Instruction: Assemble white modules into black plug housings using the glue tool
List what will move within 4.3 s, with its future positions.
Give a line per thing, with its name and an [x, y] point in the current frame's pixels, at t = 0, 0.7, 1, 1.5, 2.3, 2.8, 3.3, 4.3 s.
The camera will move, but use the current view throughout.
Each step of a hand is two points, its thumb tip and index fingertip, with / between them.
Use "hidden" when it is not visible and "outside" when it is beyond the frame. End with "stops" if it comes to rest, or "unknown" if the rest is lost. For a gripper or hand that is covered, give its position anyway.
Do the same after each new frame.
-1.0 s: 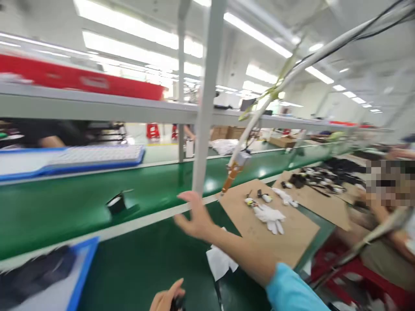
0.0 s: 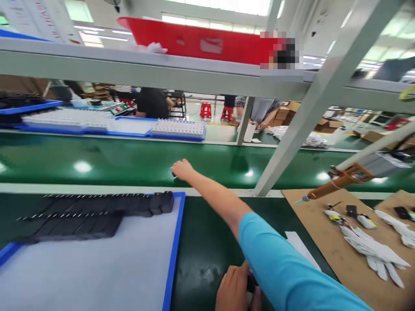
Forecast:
black plug housing with white module: [250, 283] [252, 294] [250, 300] [257, 296] [259, 297] [270, 303] [269, 300] outside
black plug housing with white module: [175, 172] [238, 225] [234, 227] stops
left hand: [254, 293]/[252, 267] [261, 294]/[261, 276] [258, 293]/[254, 284] [257, 293]/[255, 278] [257, 295]/[254, 271] outside/[263, 279] [264, 290]/[260, 273] outside/[297, 292]
right hand: [175, 178]/[174, 173] [249, 248]/[231, 239] [283, 270]/[268, 251] [285, 298]/[270, 292] [281, 302]/[265, 295] [280, 301]/[263, 282] outside/[267, 299] [286, 304]/outside

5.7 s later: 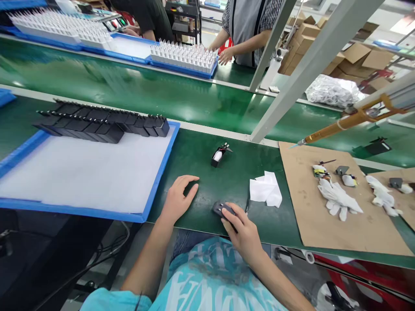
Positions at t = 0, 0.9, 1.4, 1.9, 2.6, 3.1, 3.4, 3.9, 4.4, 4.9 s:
black plug housing with white module: [224, 211] [233, 214] [233, 208] [234, 211] [220, 206] [220, 200] [217, 193] [173, 172] [117, 129] [133, 136]
left hand: [197, 184]/[199, 180] [241, 220]/[234, 193] [234, 213]/[229, 191] [228, 217]/[230, 193] [217, 211]/[222, 188] [214, 201]/[211, 191] [203, 186]/[205, 187] [175, 171]/[163, 167] [123, 132]/[116, 130] [227, 168]/[225, 140]
right hand: [230, 220]/[224, 210] [239, 208]/[224, 205] [237, 205]/[232, 198] [239, 206]/[238, 194] [223, 197]/[219, 191] [254, 190]/[249, 183] [251, 193]/[247, 189] [250, 196]/[245, 192] [257, 193]/[254, 188] [325, 140]/[351, 123]

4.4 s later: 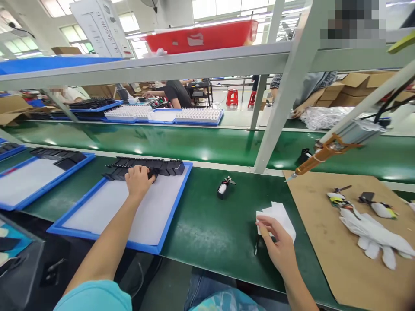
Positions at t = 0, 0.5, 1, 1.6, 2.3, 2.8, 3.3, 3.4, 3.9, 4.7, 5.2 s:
gold pneumatic glue dispenser: [329, 149] [329, 149] [330, 158] [323, 196] [308, 194] [310, 197] [311, 198] [310, 197] [307, 197] [297, 203] [303, 201]
black plug housing with white module: [223, 188] [225, 186] [220, 230] [220, 234] [226, 238] [226, 239] [226, 236] [225, 236] [225, 238] [229, 238] [227, 233]
left hand: [153, 175]/[149, 174] [231, 201]/[229, 175] [228, 245]/[228, 219] [229, 240]/[228, 224] [228, 247]/[227, 225] [232, 247]/[224, 214] [231, 242]/[227, 229] [231, 241]/[226, 230] [231, 243]/[224, 233] [238, 240]/[233, 229] [232, 237]/[228, 229]
right hand: [262, 227]/[259, 222] [316, 169]/[338, 152] [296, 183]/[304, 168] [284, 211]/[275, 185] [272, 211]/[264, 189] [272, 215]/[265, 196] [275, 218]/[266, 197] [276, 221]/[266, 198] [278, 219]/[266, 203] [277, 226]/[257, 202] [295, 225]/[264, 198]

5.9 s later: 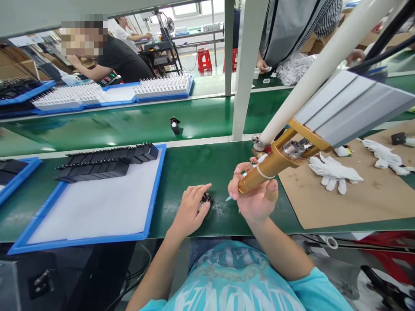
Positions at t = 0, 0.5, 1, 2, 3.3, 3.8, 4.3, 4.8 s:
gold pneumatic glue dispenser: [289, 149] [291, 152] [296, 154] [304, 146] [296, 174] [306, 156] [306, 151] [304, 150]
black plug housing with white module: [205, 201] [205, 203] [208, 200] [193, 210] hidden hidden hidden hidden
black plug housing with white module: [175, 126] [175, 126] [175, 126] [175, 126] hidden [160, 128] [202, 199] [204, 197]
left hand: [207, 201]/[212, 187] [210, 198]/[212, 193] [214, 198]/[212, 188] [184, 199]/[194, 190] unknown
right hand: [276, 178]/[252, 167] [279, 179]/[256, 171] [285, 183]/[261, 167] [285, 174]/[269, 157] [294, 187]/[272, 163] [291, 182]/[265, 159] [286, 185]/[274, 163] [283, 184]/[273, 163]

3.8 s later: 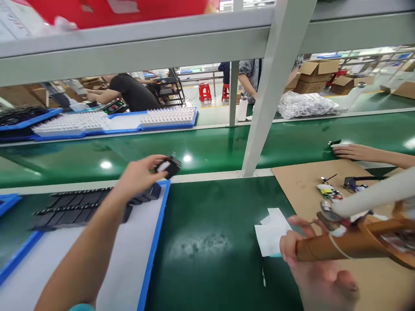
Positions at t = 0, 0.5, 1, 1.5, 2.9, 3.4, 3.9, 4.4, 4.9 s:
gold pneumatic glue dispenser: [376, 240] [375, 233] [372, 231] [375, 229] [358, 247] [360, 259] [360, 251] [373, 231] [372, 231]
black plug housing with white module: [169, 167] [225, 278] [229, 278] [227, 273] [228, 290] [239, 296] [234, 277] stops
left hand: [164, 173]/[163, 161] [219, 273]/[218, 246] [234, 281]/[230, 239] [232, 271]/[223, 244] [235, 281]/[227, 266] [248, 281]/[240, 262] [239, 274]/[234, 259] [239, 264]/[242, 247] [231, 267]/[240, 244]
right hand: [365, 280]/[308, 227] [363, 290]/[324, 237] [357, 286]/[323, 237] [352, 284]/[320, 237] [322, 297]/[276, 242] outside/[273, 256] [338, 290]/[281, 243] [347, 262]/[301, 228] [348, 263]/[304, 230]

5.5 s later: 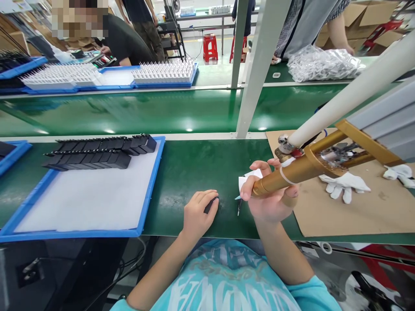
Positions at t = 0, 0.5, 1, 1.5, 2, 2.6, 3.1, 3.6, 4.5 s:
gold pneumatic glue dispenser: [327, 157] [325, 156] [326, 154] [326, 153] [319, 155] [306, 157] [294, 146] [309, 128] [295, 118]
black plug housing with white module: [211, 204] [213, 203] [208, 210] [210, 208] [127, 156] [126, 158] [126, 158] [126, 158] hidden
left hand: [215, 199]/[220, 195] [216, 202]/[217, 195] [205, 194]/[214, 191] [204, 194]/[214, 188] [138, 159]/[133, 152] [127, 160]/[121, 172] [149, 163]/[144, 165] [213, 137]/[210, 131] [202, 132]/[198, 137]
right hand: [298, 184]/[270, 165] [297, 185]/[270, 164] [295, 185]/[273, 164] [295, 187]/[272, 163] [294, 186]/[270, 164] [290, 183]/[269, 164] [278, 175]/[267, 159] [271, 157]/[275, 146] [261, 156]/[280, 136]

